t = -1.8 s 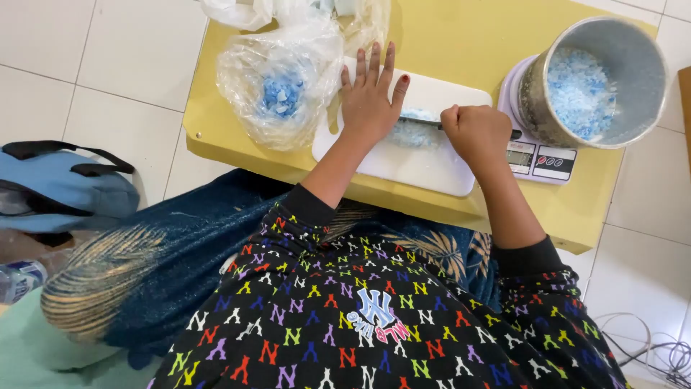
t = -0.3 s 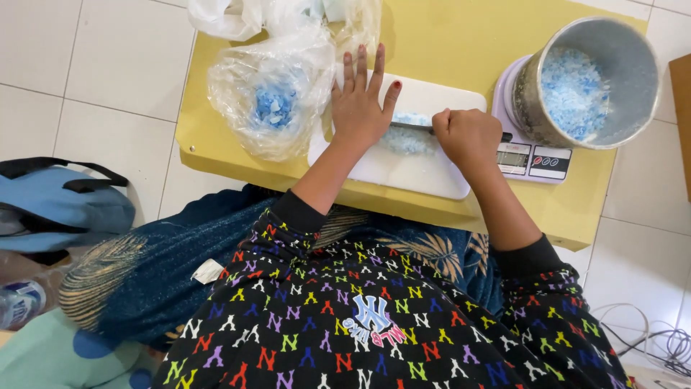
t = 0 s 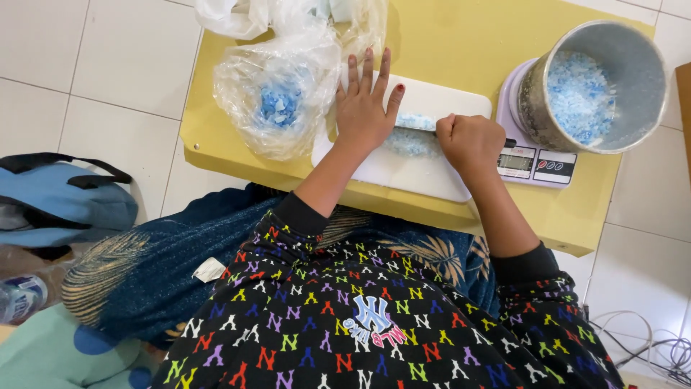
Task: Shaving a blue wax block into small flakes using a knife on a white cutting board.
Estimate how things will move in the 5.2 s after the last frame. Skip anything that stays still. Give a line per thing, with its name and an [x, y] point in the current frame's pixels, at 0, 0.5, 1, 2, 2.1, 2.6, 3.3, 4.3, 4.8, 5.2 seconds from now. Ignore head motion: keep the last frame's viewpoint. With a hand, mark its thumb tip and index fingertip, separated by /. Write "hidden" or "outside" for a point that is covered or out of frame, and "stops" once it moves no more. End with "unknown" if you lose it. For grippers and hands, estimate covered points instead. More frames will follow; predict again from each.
left hand: [401, 87]/[385, 51] [401, 75]/[384, 40] [401, 68]/[385, 33] [404, 79]/[387, 42] [402, 72]/[386, 38] [405, 85]/[387, 47] [403, 88]/[387, 50] [369, 73]/[349, 26] [333, 110]/[334, 99] [326, 118]/[319, 98]
right hand: [454, 116]/[459, 146] [457, 104]/[468, 133] [456, 105]/[468, 132] [456, 115]/[459, 147] [456, 112]/[465, 143] [453, 121]/[458, 152] [455, 123]/[460, 155] [465, 121]/[472, 157] [459, 126]/[461, 153] [466, 139]/[466, 164]

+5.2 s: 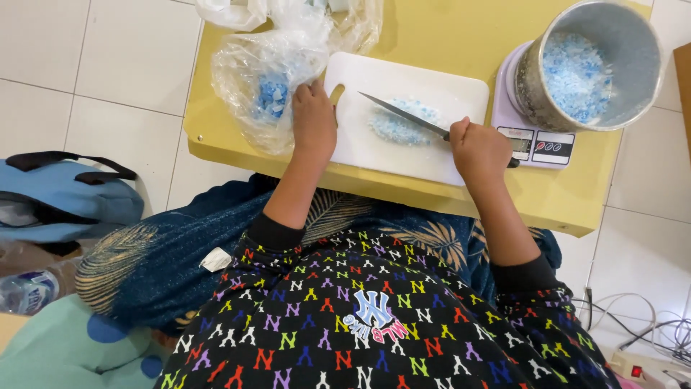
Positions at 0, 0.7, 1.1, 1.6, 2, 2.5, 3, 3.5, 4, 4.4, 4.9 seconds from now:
kitchen knife with red and black handle: [434, 129] [451, 115] [459, 120] [484, 101] [492, 112] [561, 129] [558, 150] [606, 138] [525, 147] [561, 144] [612, 141]
white cutting board: [403, 119] [403, 114] [396, 113] [400, 103] [418, 97] [475, 62] [489, 59] [488, 61] stops
pile of blue and white wax flakes: [404, 121] [407, 119] [401, 117] [405, 105] [427, 99] [489, 63] [494, 58] [494, 59] [516, 57] [524, 55] [517, 53]
left hand: [325, 106]/[317, 87] [329, 92]/[323, 83] [317, 96]/[312, 85] [313, 89]/[306, 76] [325, 80]/[320, 65] [379, 38]/[369, 21] [405, 24]/[399, 9] stops
right hand: [463, 122]/[464, 148] [474, 115]/[463, 148] [478, 134]/[469, 150] [491, 121]/[496, 141] [506, 133]/[504, 150] [581, 169]/[581, 155] [588, 186]/[588, 176] [628, 170]/[627, 169] [558, 174]/[552, 169] [592, 173]/[582, 179] [640, 175]/[620, 186]

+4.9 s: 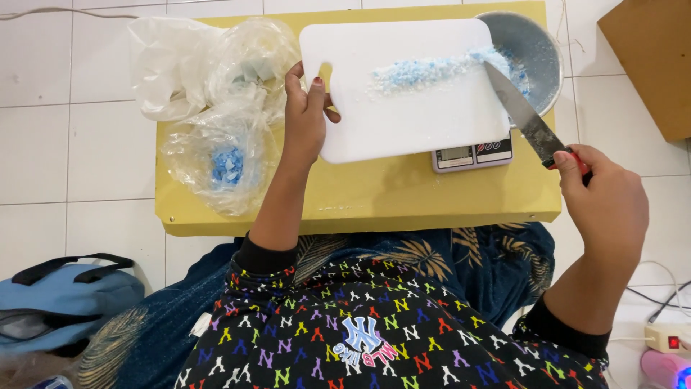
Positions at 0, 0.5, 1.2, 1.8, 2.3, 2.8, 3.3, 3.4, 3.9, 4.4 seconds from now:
kitchen knife with red and black handle: [534, 130] [410, 129] [420, 132] [437, 127] [501, 123] [418, 119] [482, 112] [497, 116] [478, 100] [503, 122]
pile of blue and white wax flakes: [434, 71] [439, 71] [439, 69] [456, 65] [484, 59] [486, 56] [499, 67] [513, 77] hidden hidden
right hand: [567, 155]/[558, 167] [447, 152]/[442, 150] [461, 157]/[452, 162] [473, 150]/[466, 164] [534, 149]/[519, 155] [448, 145]/[437, 133] [500, 133]/[488, 129] [518, 138]/[504, 133] [498, 119]/[484, 111] [523, 148]/[506, 148]

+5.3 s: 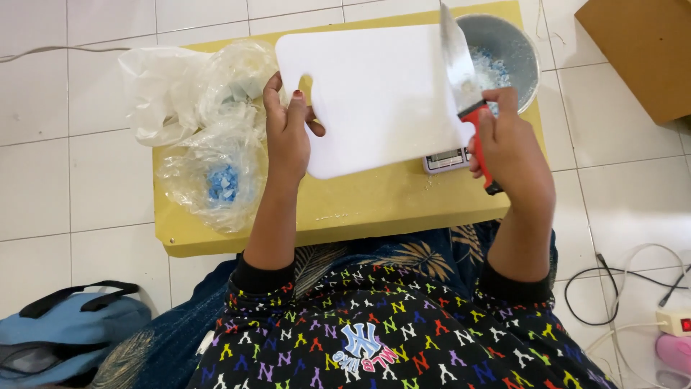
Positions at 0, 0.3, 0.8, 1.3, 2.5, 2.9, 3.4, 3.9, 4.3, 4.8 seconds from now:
kitchen knife with red and black handle: [466, 95] [464, 123] [508, 109] [467, 122] [371, 147] [364, 146] [365, 134] [360, 135] stops
white cutting board: [380, 99] [385, 96] [377, 94] [369, 96] [339, 156] [340, 156] [331, 158] stops
clear plastic bag of blue wax chunks: [215, 178] [215, 178] [215, 178] [215, 178] [215, 178] [215, 178] [217, 178] [253, 162] [258, 158] [254, 156]
left hand: [295, 94]/[284, 76] [299, 92]/[290, 75] [287, 93]/[278, 75] [280, 97]/[270, 79] [266, 160]/[260, 146] [281, 168]/[272, 148] [259, 176]/[228, 163] [303, 157]/[289, 126] [240, 166]/[244, 153] [249, 160]/[244, 155]
right hand: [485, 111]/[481, 102] [484, 148]/[481, 138] [527, 131]/[522, 120] [489, 143]/[484, 135] [387, 181]/[386, 161] [379, 181]/[378, 160] [375, 173]/[380, 155] [372, 175]/[375, 155] stops

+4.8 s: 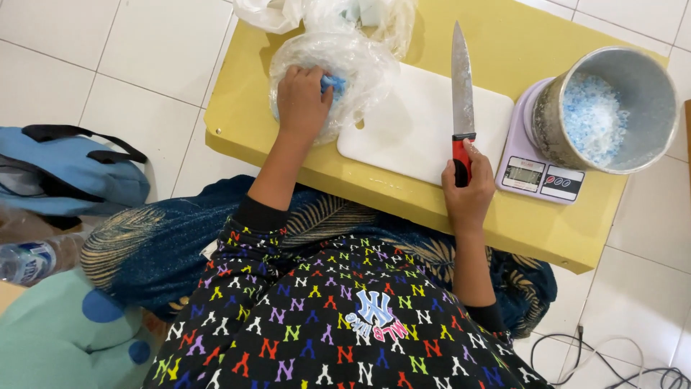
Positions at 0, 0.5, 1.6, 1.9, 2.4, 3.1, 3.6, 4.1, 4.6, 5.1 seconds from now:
kitchen knife with red and black handle: [463, 117] [462, 117] [454, 127] [450, 134] [444, 129] [444, 126] [444, 125] [438, 130] stops
left hand: [329, 86]/[326, 79] [321, 88]/[332, 72] [420, 131]/[425, 118] [426, 135]/[427, 120] [403, 103]/[413, 93] [432, 132]/[431, 121] [434, 130]/[432, 112] [443, 86]/[449, 66] [431, 92]/[428, 67] [432, 92]/[429, 61]
right hand: [453, 161]/[467, 143] [452, 161]/[465, 143] [454, 163]/[466, 146] [456, 170]/[465, 157] [445, 149]/[460, 147] [444, 146]/[462, 147] [451, 147]/[463, 156] [451, 117]/[463, 160] [457, 118]/[455, 147] [459, 119]/[454, 149]

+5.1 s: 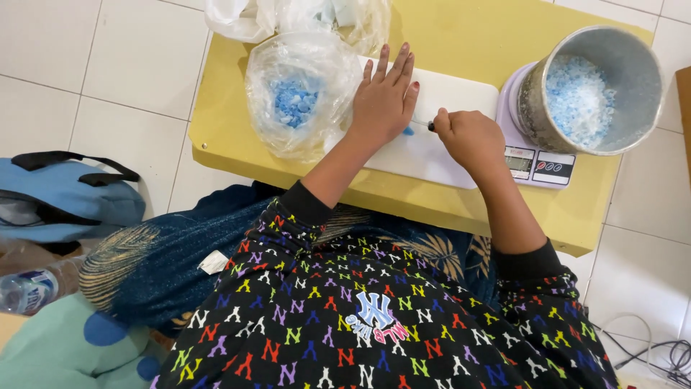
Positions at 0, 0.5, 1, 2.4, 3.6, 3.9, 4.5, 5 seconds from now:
left hand: [416, 86]/[410, 55] [406, 92]/[400, 66] [406, 93]/[400, 63] [410, 120]/[415, 98] [408, 116]/[417, 107] [411, 80]/[405, 46] [401, 82]/[393, 51] [405, 82]/[397, 48]
right hand: [444, 111]/[443, 142] [438, 116]/[453, 151] [436, 116]/[446, 149] [439, 119]/[446, 148] [442, 107]/[453, 147] [435, 112]/[445, 147] [437, 109]/[458, 141] [439, 110]/[438, 137]

